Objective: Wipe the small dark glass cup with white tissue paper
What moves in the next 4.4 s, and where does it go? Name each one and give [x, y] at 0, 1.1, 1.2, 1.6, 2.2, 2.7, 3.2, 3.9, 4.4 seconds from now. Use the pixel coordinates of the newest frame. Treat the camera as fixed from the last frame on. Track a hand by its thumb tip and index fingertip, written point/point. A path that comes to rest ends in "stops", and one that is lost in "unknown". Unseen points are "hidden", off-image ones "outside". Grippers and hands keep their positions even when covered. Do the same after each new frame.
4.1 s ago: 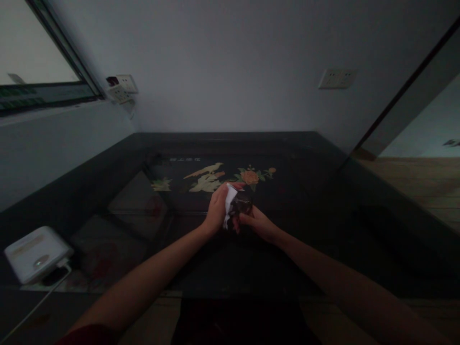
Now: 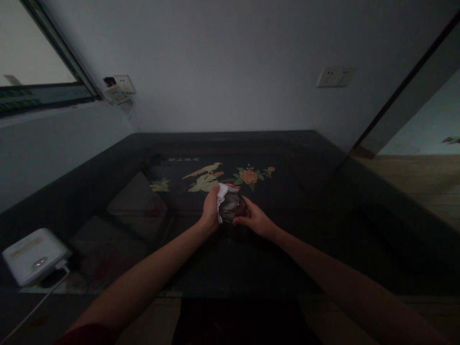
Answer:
white tissue paper: [224, 196] [223, 197] [224, 197] [237, 197] [225, 196] [237, 202] [226, 198] [237, 202] [226, 197]
left hand: [221, 185]/[232, 187] [227, 184]/[238, 187] [227, 184]/[238, 188] [241, 203]/[251, 197] [227, 185]/[236, 187] [239, 199]/[245, 194] [228, 185]/[235, 187] [234, 195]/[243, 192] [228, 186]/[236, 188]
right hand: [232, 221]/[231, 199] [242, 207]/[235, 207] [243, 206]/[235, 206] [243, 201]/[237, 201] [243, 203]/[236, 206] stops

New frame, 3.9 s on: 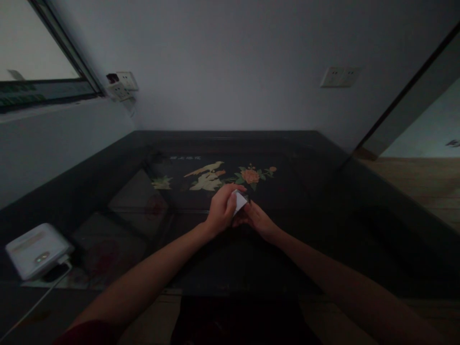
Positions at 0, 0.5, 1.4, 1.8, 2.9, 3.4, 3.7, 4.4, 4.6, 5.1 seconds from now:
white tissue paper: [239, 201] [228, 196] [240, 203] [228, 198] [244, 203] [226, 197] [230, 197] [234, 201] [226, 198] [237, 201]
left hand: [236, 194]/[246, 192] [231, 185]/[239, 187] [239, 198]/[248, 195] [226, 184]/[237, 186] [241, 199]/[249, 198] [230, 183]/[238, 187] [230, 185]/[240, 190] [234, 188]/[241, 191] [230, 184]/[236, 187] [233, 192]/[243, 194]

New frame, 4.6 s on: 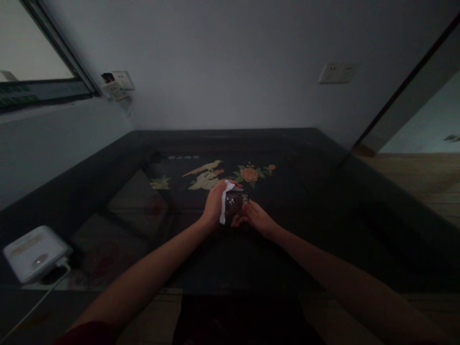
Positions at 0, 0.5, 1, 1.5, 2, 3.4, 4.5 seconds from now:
white tissue paper: [225, 196] [236, 200] [226, 195] [226, 193] [235, 199] [233, 199] [226, 193]
left hand: [228, 183]/[235, 185] [231, 190]/[241, 193] [228, 183]/[237, 187] [227, 184]/[235, 186] [232, 189]/[242, 192] [233, 187]/[240, 191] [226, 184]/[234, 186]

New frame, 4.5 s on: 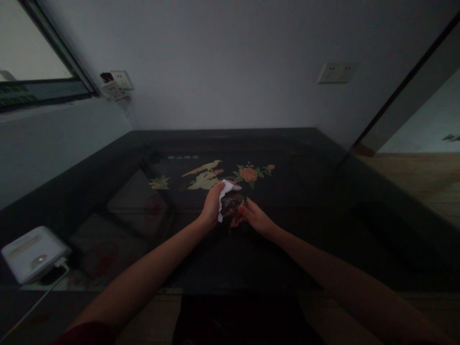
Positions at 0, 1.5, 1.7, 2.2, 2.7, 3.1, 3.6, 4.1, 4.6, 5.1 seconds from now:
small dark glass cup: [234, 203] [241, 199] [242, 198] [243, 203] [237, 204] [240, 205] [241, 205] [240, 207] stops
white tissue paper: [226, 193] [228, 201] [228, 202] [237, 202] [226, 199] [229, 201] [234, 204] [231, 203] [239, 205] [227, 197]
left hand: [225, 184]/[233, 185] [228, 191]/[234, 185] [227, 190]/[234, 183] [239, 194]/[246, 187] [229, 183]/[242, 187] [229, 187]/[241, 191] [233, 190]/[244, 193] [228, 188]/[242, 193] [241, 200]/[250, 200] [227, 185]/[241, 189]
right hand: [238, 206]/[234, 205] [232, 212]/[243, 186] [233, 210]/[242, 188] [238, 204]/[234, 204] [244, 204]/[233, 210] stops

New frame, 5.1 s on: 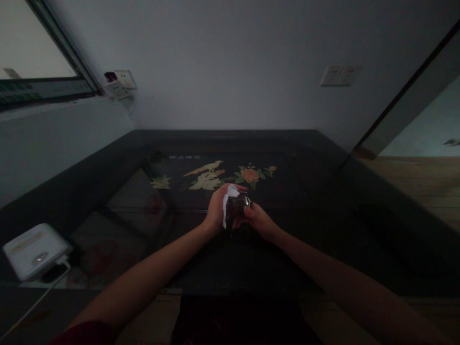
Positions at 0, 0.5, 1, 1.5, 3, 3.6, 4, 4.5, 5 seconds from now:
white tissue paper: [229, 198] [245, 209] [231, 199] [235, 202] [243, 207] [227, 196] [239, 205] [229, 197] [232, 199]
left hand: [229, 186]/[243, 190] [246, 204]/[256, 203] [233, 185]/[243, 192] [236, 187]/[245, 194] [240, 197]/[249, 198] [231, 185]/[238, 188] [237, 193]/[247, 197] [231, 185]/[240, 190] [233, 187]/[241, 192]
right hand: [243, 208]/[234, 208] [234, 213]/[235, 206] [236, 213]/[234, 205] [234, 214]/[234, 205] stops

